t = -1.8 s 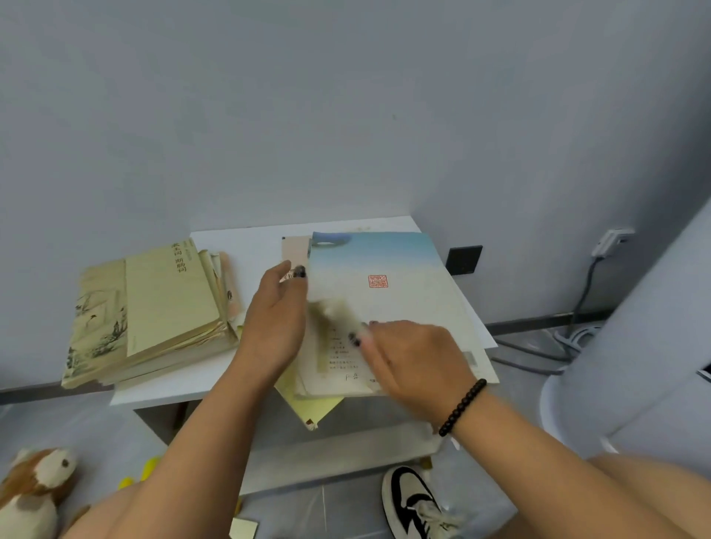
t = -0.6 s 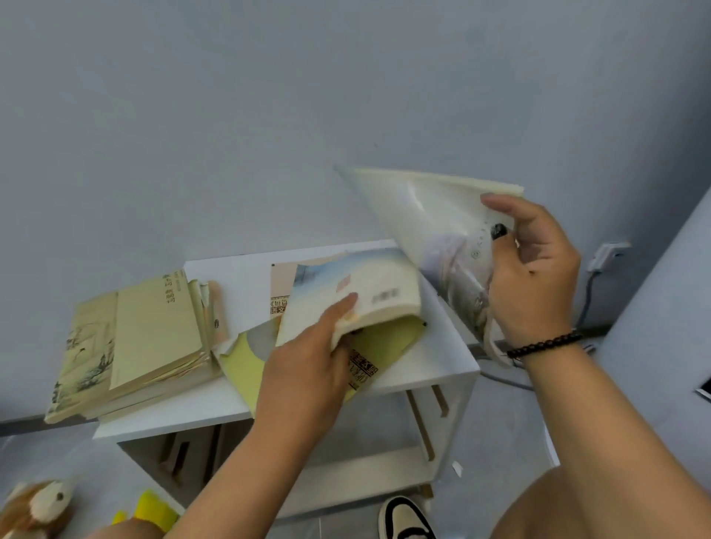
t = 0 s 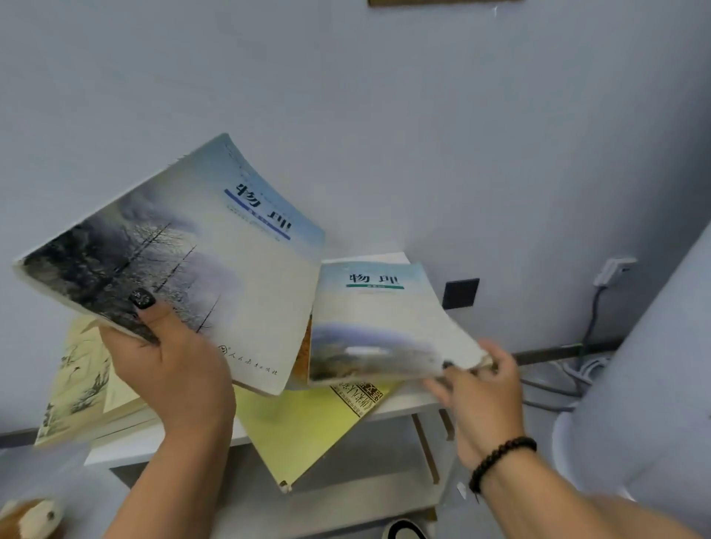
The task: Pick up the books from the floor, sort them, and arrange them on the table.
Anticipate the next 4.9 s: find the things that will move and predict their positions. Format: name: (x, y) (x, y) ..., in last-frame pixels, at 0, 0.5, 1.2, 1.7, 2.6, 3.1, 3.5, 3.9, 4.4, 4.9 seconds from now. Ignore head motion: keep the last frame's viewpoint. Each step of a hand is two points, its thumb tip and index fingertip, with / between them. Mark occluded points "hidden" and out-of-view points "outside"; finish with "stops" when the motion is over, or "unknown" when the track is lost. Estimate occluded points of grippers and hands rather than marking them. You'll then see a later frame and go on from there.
physics textbook with mountain cover: (378, 322) (433, 329) (378, 403) (279, 208) hidden hidden hidden hidden hidden hidden
physics textbook with snowy trees cover: (200, 261) (374, 328) (375, 334) (373, 248) (348, 240) (460, 275) (462, 324) (462, 326) (461, 258) (410, 316)
yellow textbook with orange circle: (311, 411) (311, 411) (311, 411) (311, 411) (311, 411) (324, 374) (324, 379) (330, 388) (300, 326) (259, 259)
left hand: (134, 293)/(141, 292) (344, 347)/(337, 350) (317, 342)/(316, 354) (295, 299)/(302, 285) (277, 290)/(292, 287) (317, 346)/(302, 316) (322, 335)/(297, 316) (321, 334)/(288, 333) (284, 276)/(267, 286) (184, 232)/(173, 254)
right hand: (443, 362)/(472, 334) (434, 352)/(434, 348) (426, 376)/(436, 356) (420, 309)/(434, 280) (386, 307)/(391, 292) (482, 280)/(489, 278) (482, 320)/(493, 329) (486, 326)/(499, 333) (498, 279)/(507, 280) (448, 310)/(448, 312)

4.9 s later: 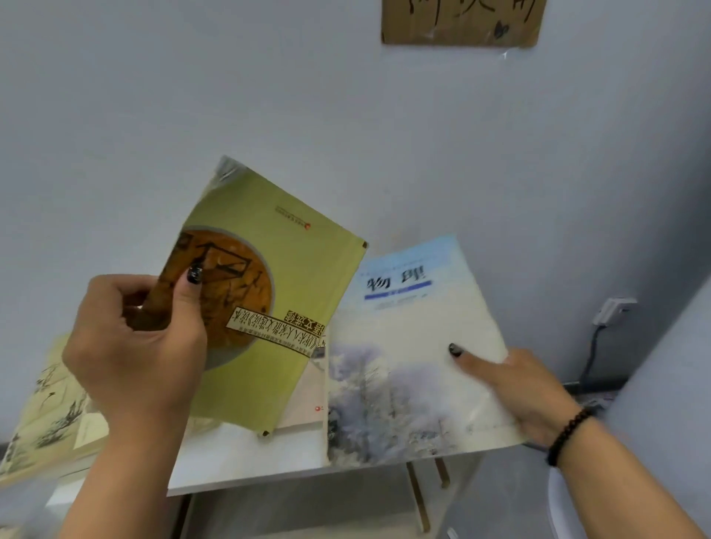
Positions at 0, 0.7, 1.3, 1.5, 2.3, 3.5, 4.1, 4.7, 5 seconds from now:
physics textbook with snowy trees cover: (409, 356) (443, 426) stops
yellow textbook with orange circle: (256, 300) (364, 376) (360, 381) (351, 386) (356, 393) (365, 390) (364, 391) (349, 436) (349, 436)
pink short story textbook: (306, 400) (306, 400) (306, 400) (306, 400) (306, 400) (276, 334) (290, 297) (398, 295) (409, 324)
cream Analects and Mencius textbook: hidden hidden hidden hidden hidden hidden (249, 259) (340, 249) (322, 296)
left hand: (178, 264)/(164, 286) (343, 322)/(317, 317) (294, 357)/(274, 379) (282, 368)/(260, 382) (272, 373)/(273, 366) (294, 359)/(296, 333) (259, 326)/(242, 287) (350, 339)/(318, 293) (333, 328)/(360, 328)
right hand: (449, 353)/(448, 354) (395, 354)/(415, 284) (424, 365)/(426, 382) (408, 397)/(414, 396) (412, 382)/(433, 365) (407, 382)/(418, 385) (407, 389)/(414, 386) (403, 320)/(419, 303) (433, 328)/(444, 308)

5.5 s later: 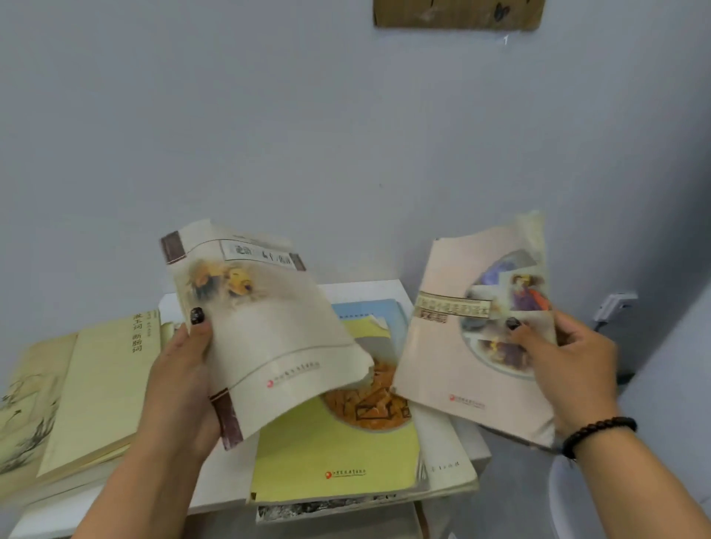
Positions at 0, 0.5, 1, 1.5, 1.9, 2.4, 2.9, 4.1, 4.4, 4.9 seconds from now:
yellow textbook with orange circle: (339, 428) (339, 428) (339, 428) (339, 428) (339, 428) (339, 428) (339, 428) (339, 428) (339, 428) (345, 404)
pink short story textbook: (480, 328) (440, 357) (449, 273) (404, 220) (421, 256) (434, 239) (438, 229) (417, 221) (438, 229) (480, 320)
cream Analects and Mencius textbook: (267, 328) (339, 341) (343, 306) (364, 321) (344, 316) (354, 319) (355, 316) (364, 319) (369, 324) (558, 282)
left hand: (209, 316)/(229, 308) (300, 328)/(303, 322) (312, 305)/(281, 272) (330, 324)/(311, 306) (311, 312)/(304, 282) (306, 318)/(303, 285) (310, 315)/(305, 288) (323, 335)/(326, 321) (336, 327)/(328, 322) (329, 402)/(274, 350)
right hand: (510, 324)/(520, 289) (423, 342)/(423, 329) (432, 324)/(396, 308) (425, 298)/(426, 269) (390, 329)/(414, 262) (407, 336)/(424, 287) (408, 336)/(427, 285) (413, 309)/(401, 298) (399, 338)/(401, 329) (579, 283)/(551, 278)

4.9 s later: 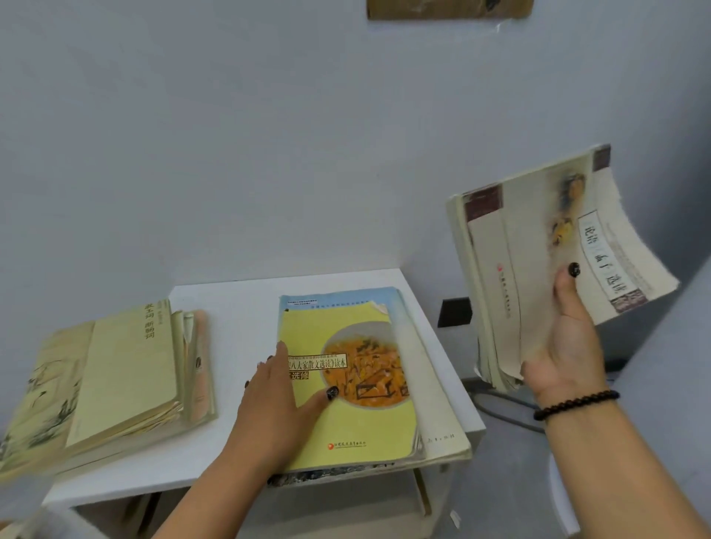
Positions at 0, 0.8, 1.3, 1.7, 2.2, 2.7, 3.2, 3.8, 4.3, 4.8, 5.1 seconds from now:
yellow textbook with orange circle: (347, 383) (331, 434) (278, 382) (310, 459) (290, 224) (345, 217) (344, 206) hidden hidden hidden hidden
pink short story textbook: (472, 300) hidden hidden (332, 453) (342, 358) (355, 227) (358, 212) hidden hidden hidden hidden
cream Analects and Mencius textbook: (544, 261) (358, 332) (354, 372) (344, 372) (328, 346) (335, 318) (333, 310) (333, 360) (339, 388) stops
left hand: (331, 382)/(279, 335) (265, 391)/(291, 388) (268, 381)/(259, 376) (284, 357)/(268, 345) (303, 330)/(281, 315) (334, 311)/(284, 284) (328, 347)/(309, 319) (316, 351)/(304, 359) (288, 384)/(265, 358) (341, 494)/(286, 344) (327, 495)/(290, 355)
right hand: (565, 262)/(537, 256) (379, 319)/(384, 317) (369, 344)/(371, 341) (366, 344)/(385, 327) (365, 311)/(372, 286) (381, 307)/(373, 274) (361, 333)/(365, 294) (353, 336)/(358, 335) (355, 353)/(367, 358) (355, 354)/(371, 362) (354, 354)/(371, 366)

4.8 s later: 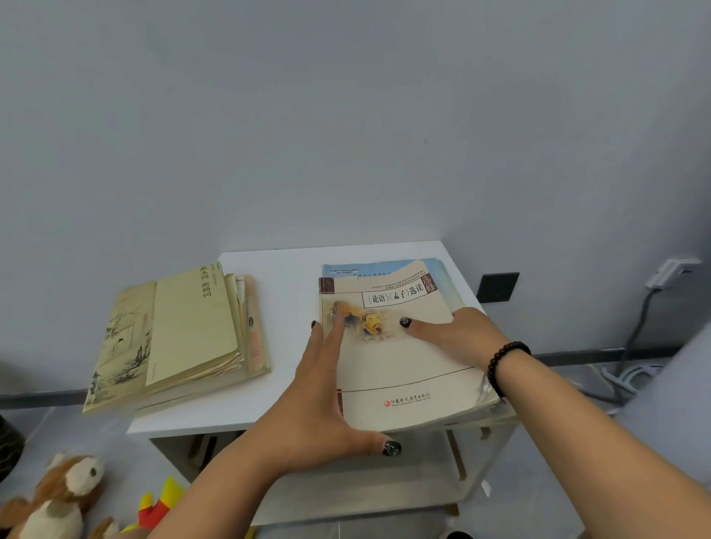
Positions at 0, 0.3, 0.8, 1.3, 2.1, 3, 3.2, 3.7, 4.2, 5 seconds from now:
cream Analects and Mencius textbook: (394, 350) (393, 348) (381, 349) (381, 330) (417, 294) (417, 294) (417, 294) (417, 294) (417, 294) hidden
tan poetry book with ink painting: (167, 331) (167, 331) (167, 331) (167, 331) (175, 327) (304, 296) (359, 324) (381, 329) (369, 324) (287, 354)
left hand: (396, 444)/(341, 303) (380, 444)/(342, 315) unknown
right hand: (403, 319)/(417, 328) (401, 319)/(417, 332) (411, 436)/(382, 338) (408, 410)/(382, 319) (405, 410)/(385, 321) (416, 313)/(401, 301) (407, 313)/(412, 297) (418, 331)/(421, 307) (369, 361)/(360, 348) outside

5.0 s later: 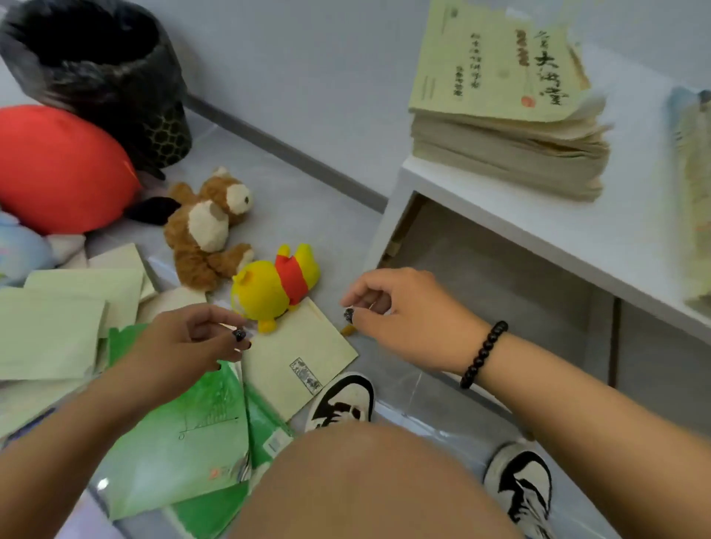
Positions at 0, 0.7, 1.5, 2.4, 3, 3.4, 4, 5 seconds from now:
green math textbook: (178, 428) (183, 403) (221, 347) (231, 360) (227, 422) (233, 418) (247, 413) (246, 412)
green book with torn cover: (250, 450) (250, 450) (250, 450) (204, 442) (196, 426) (195, 421) (207, 414) (210, 412)
left hand: (230, 341)/(246, 332) (132, 431)/(92, 441) (236, 382)/(226, 387) (185, 351)/(157, 356) (57, 363)/(55, 364) (81, 457)/outside (28, 468)/outside (5, 447)/outside
right hand: (350, 305)/(337, 305) (245, 368)/(243, 377) (189, 319)/(199, 332) (224, 337)/(225, 287) (172, 403)/(209, 386) (180, 392)/(214, 381) (187, 386)/(217, 385) (194, 382)/(210, 388)

